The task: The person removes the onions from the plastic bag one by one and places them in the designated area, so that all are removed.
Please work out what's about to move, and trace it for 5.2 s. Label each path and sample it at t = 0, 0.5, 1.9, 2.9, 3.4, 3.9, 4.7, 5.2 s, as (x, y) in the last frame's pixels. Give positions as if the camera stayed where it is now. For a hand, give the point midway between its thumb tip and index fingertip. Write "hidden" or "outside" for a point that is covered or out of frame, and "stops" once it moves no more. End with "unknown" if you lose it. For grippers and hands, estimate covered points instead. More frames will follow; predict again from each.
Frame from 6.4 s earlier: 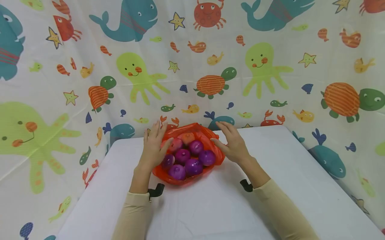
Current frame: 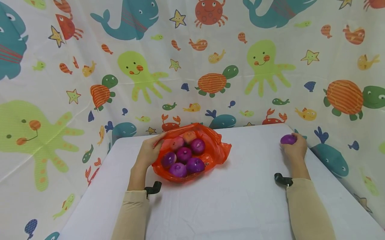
right hand: (287, 138) (287, 138) (247, 119) (207, 135) (196, 143) (190, 153) (187, 164) (188, 169)

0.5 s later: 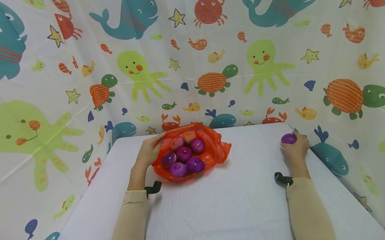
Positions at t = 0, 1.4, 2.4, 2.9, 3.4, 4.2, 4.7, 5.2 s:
right hand: (287, 137) (247, 118) (206, 134) (196, 143) (190, 152) (187, 164) (188, 169) (189, 168)

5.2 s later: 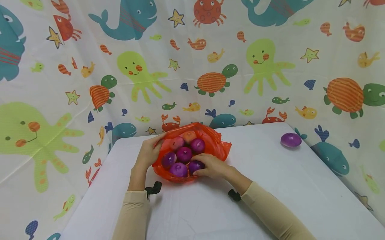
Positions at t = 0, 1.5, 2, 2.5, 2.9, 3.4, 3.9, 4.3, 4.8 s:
purple onion: (196, 168) (221, 131) (229, 129) (235, 129) (240, 128) (247, 129) (253, 130) (260, 130) (266, 134)
right hand: (189, 168) (214, 132) (223, 129) (228, 128) (234, 127) (240, 128) (247, 128) (254, 128) (260, 132)

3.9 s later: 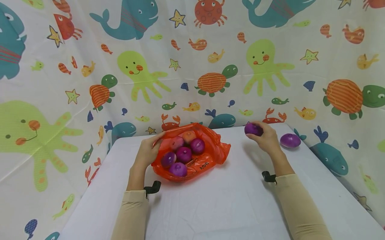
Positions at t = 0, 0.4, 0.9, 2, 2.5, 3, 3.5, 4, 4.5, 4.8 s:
purple onion: (253, 130) (260, 131) (266, 134) (270, 140) stops
right hand: (247, 128) (254, 129) (260, 133) (264, 139) (265, 139) (267, 139) (264, 135) (250, 124) (238, 124) (230, 126)

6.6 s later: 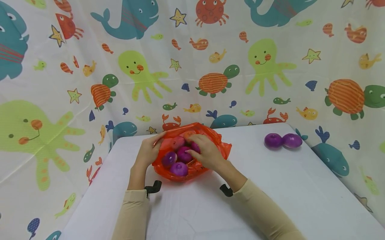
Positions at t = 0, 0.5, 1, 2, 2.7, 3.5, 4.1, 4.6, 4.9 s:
light purple onion: (179, 169) (179, 169) (179, 169) (179, 170) (182, 165) (195, 143) (208, 133) (218, 130) (226, 129)
right hand: (183, 146) (176, 160) (173, 167) (173, 172) (176, 166) (190, 144) (204, 134) (212, 132) (220, 131)

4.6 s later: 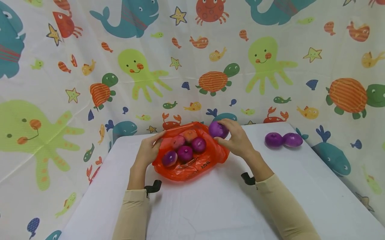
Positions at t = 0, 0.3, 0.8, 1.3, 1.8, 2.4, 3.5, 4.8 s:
light purple onion: (218, 130) (226, 129) (236, 126) (242, 126) (246, 127) (253, 129) (255, 136) (255, 139)
right hand: (212, 131) (220, 130) (231, 127) (238, 126) (241, 127) (247, 127) (251, 135) (251, 139)

